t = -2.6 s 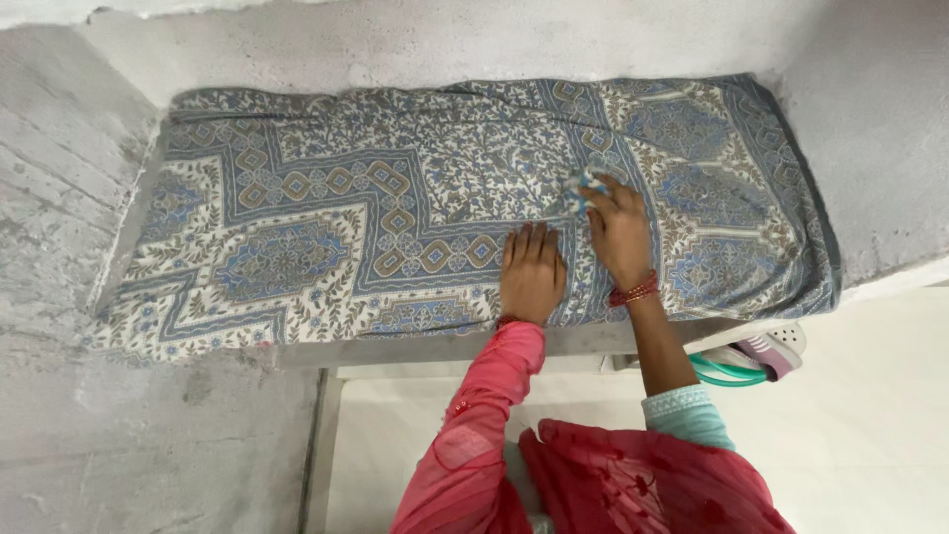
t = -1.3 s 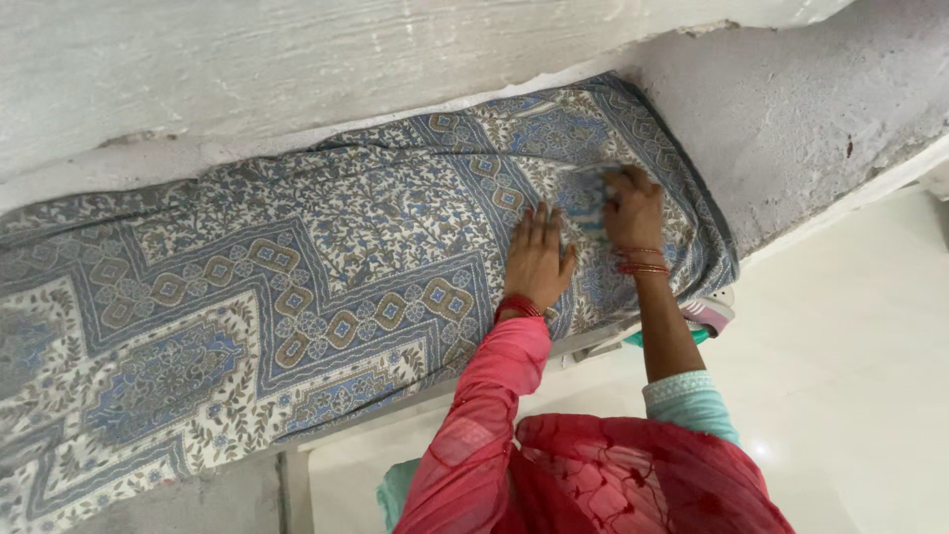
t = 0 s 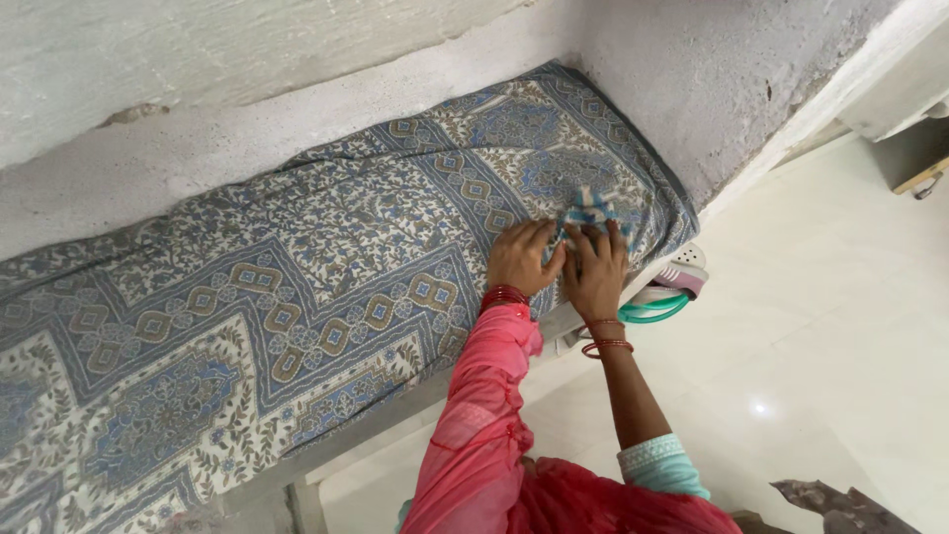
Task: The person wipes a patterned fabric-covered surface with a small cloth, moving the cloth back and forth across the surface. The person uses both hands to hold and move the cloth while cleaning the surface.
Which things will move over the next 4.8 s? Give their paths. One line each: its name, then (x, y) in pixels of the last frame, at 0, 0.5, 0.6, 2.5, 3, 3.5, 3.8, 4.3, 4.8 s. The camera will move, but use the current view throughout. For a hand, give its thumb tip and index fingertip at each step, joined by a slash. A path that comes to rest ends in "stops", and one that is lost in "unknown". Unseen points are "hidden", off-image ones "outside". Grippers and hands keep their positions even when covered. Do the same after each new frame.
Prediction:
blue and white striped cloth: (590, 212) (617, 212) (625, 209) (549, 150) (581, 148) (617, 146) (609, 154) (531, 167) (592, 153)
left hand: (559, 243)/(551, 223) (557, 245)/(547, 240) (555, 246)/(546, 240) (533, 238)/(530, 229) stops
right hand: (573, 249)/(576, 225) (612, 242)/(608, 217) (622, 234)/(619, 206) (542, 135)/(541, 136) unknown

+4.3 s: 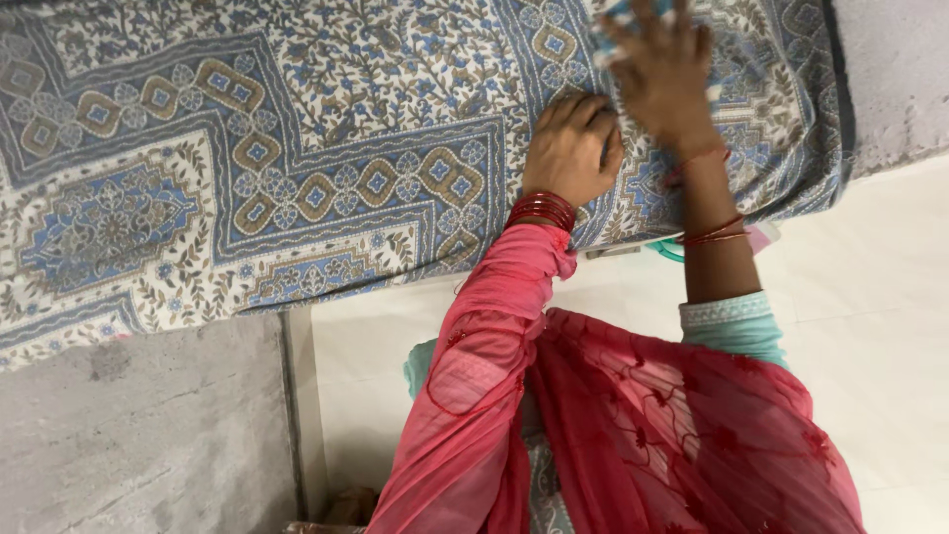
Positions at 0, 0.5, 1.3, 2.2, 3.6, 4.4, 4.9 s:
blue and white striped cloth: (638, 27) (731, 26) (700, 93) (458, 58) (389, 25) (392, 72) (392, 132)
left hand: (612, 135)/(609, 124) (611, 133)/(610, 120) (602, 146)/(594, 115) (490, 169)/(467, 127) (482, 167)/(459, 125) (448, 188)/(417, 144) (366, 222)/(326, 178)
right hand: (629, 58)/(623, 31) (718, 87)/(716, 41) (691, 143)/(676, 102) (485, 98)/(440, 85) (405, 52)/(354, 38) (435, 102)/(401, 79) (422, 185)/(383, 164)

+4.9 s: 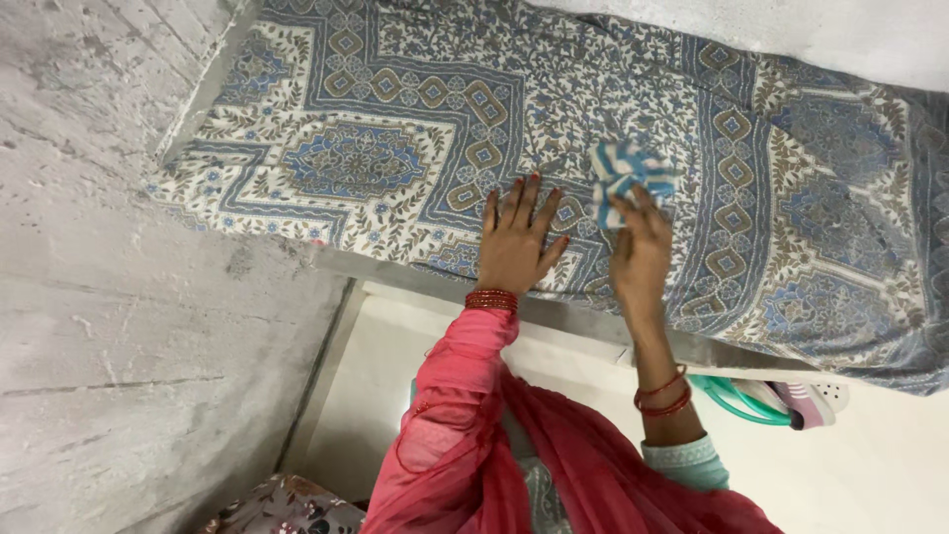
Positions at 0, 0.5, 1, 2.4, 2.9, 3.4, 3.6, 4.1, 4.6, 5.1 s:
blue and white striped cloth: (630, 178) (563, 163) (507, 99) (398, 16) (327, 3) outside (219, 27) (199, 58) (129, 202) (258, 109)
left hand: (565, 235)/(556, 189) (513, 224)/(493, 187) (506, 224)/(483, 185) (411, 171)/(393, 140) (384, 168)/(357, 145) (372, 162)/(342, 140) (367, 159)/(336, 137) (386, 179)/(360, 156) (392, 167)/(352, 142) (375, 173)/(354, 154)
right hand: (627, 226)/(609, 198) (551, 203)/(537, 174) (504, 131)/(493, 104) (422, 57)/(391, 27) (350, 39)/(320, 10) (280, 15)/outside (266, 48)/(218, 32) (248, 111)/(199, 95) (205, 209)/(140, 232) (320, 130)/(274, 115)

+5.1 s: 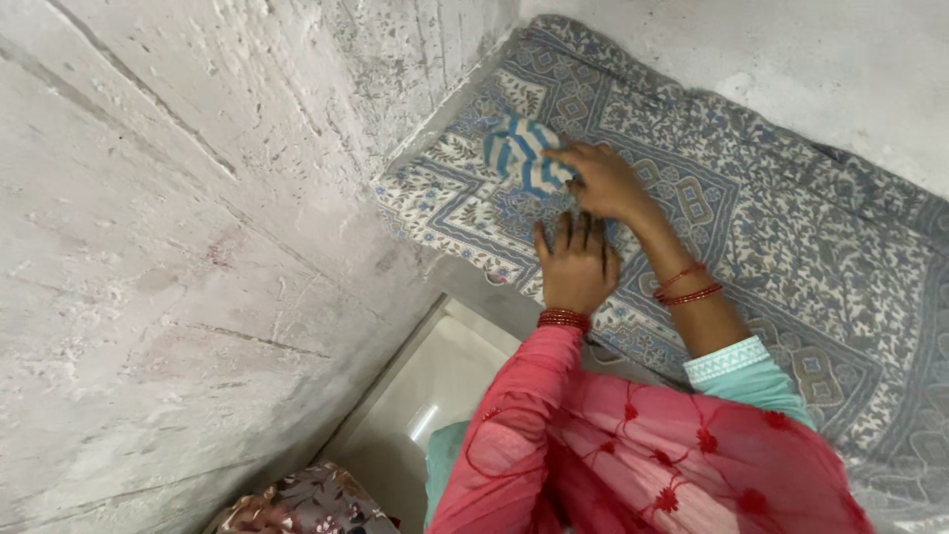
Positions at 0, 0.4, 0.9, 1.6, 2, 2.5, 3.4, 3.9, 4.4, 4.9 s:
blue and white striped cloth: (526, 154) (550, 163) (540, 160) (568, 134) (534, 94) (448, 118) (520, 50) (689, 95) (650, 131) (658, 205)
left hand: (608, 247)/(595, 223) (576, 231)/(556, 202) (562, 220)/(531, 190) (553, 217)/(513, 176) (545, 213)/(510, 178) (550, 217)/(516, 190) (541, 209)/(513, 180) (543, 215)/(519, 185) (547, 220)/(524, 188) (553, 223)/(530, 191)
right hand: (568, 189)/(538, 164) (584, 199)/(570, 168) (555, 190)/(548, 156) (584, 165)/(570, 136) (552, 106)/(542, 79) (457, 171)/(429, 174) (536, 85)/(517, 71) (705, 128)/(696, 96) (685, 171)/(668, 143) (671, 276)/(661, 240)

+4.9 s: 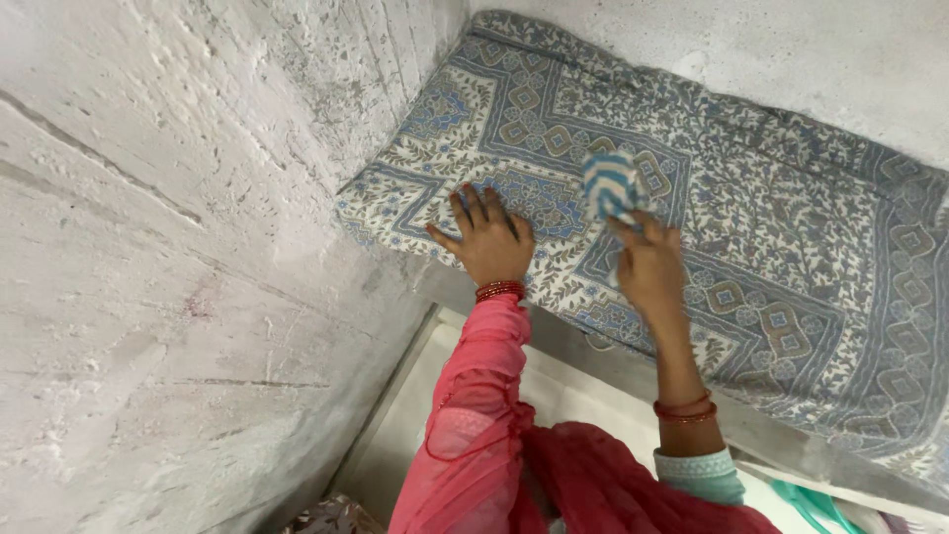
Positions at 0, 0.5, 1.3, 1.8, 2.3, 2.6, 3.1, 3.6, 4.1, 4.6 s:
blue and white striped cloth: (611, 187) (592, 213) (509, 193) (487, 155) (473, 69) (470, 30) (370, 156) (399, 209) (538, 185) (599, 214)
left hand: (512, 218)/(486, 190) (523, 217)/(504, 190) (505, 210)/(468, 178) (506, 200)/(458, 171) (499, 187)/(442, 165) (496, 184)/(440, 164) (477, 193)/(424, 174) (489, 198)/(439, 184) (514, 202)/(453, 174) (509, 204)/(485, 181)
right hand: (633, 254)/(618, 221) (602, 276)/(588, 243) (534, 212)/(523, 180) (491, 166)/(482, 146) (479, 100)/(469, 64) (484, 65)/(464, 28) (407, 162)/(363, 147) (447, 196)/(411, 199) (572, 202)/(542, 188) (630, 228)/(601, 212)

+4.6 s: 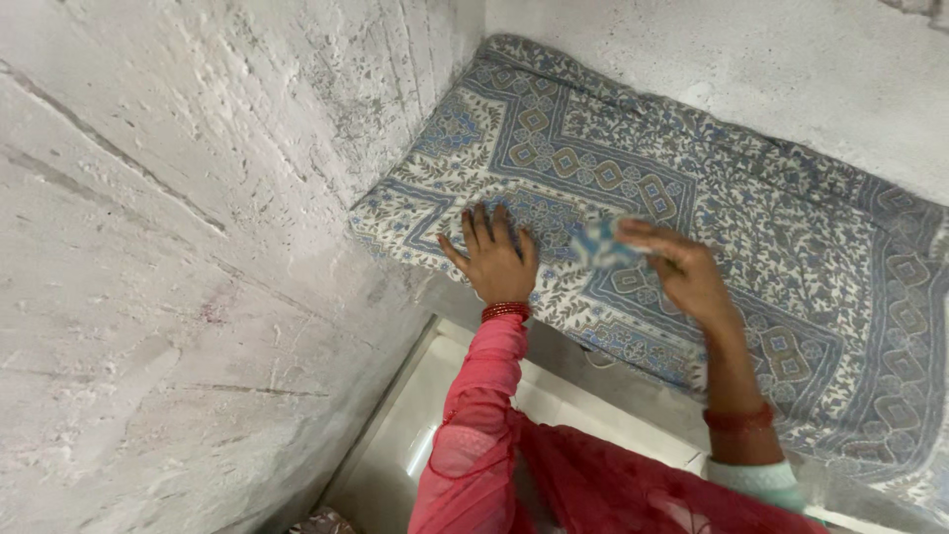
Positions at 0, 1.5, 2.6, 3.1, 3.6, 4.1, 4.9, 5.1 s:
blue and white striped cloth: (608, 243) (778, 253) (779, 298) (767, 300) (806, 337) (881, 382) outside outside
left hand: (519, 228)/(496, 205) (514, 238)/(505, 216) (717, 310)/(706, 269) (707, 309)/(706, 276) (704, 309)/(703, 276) (732, 321)/(726, 284) (833, 403)/(842, 364) (838, 403)/(845, 365)
right hand: (638, 257)/(610, 241) (777, 289)/(775, 257) (767, 346)/(767, 320) (734, 352)/(729, 309) (757, 392)/(779, 344) (859, 430)/(890, 393) (946, 472)/outside outside

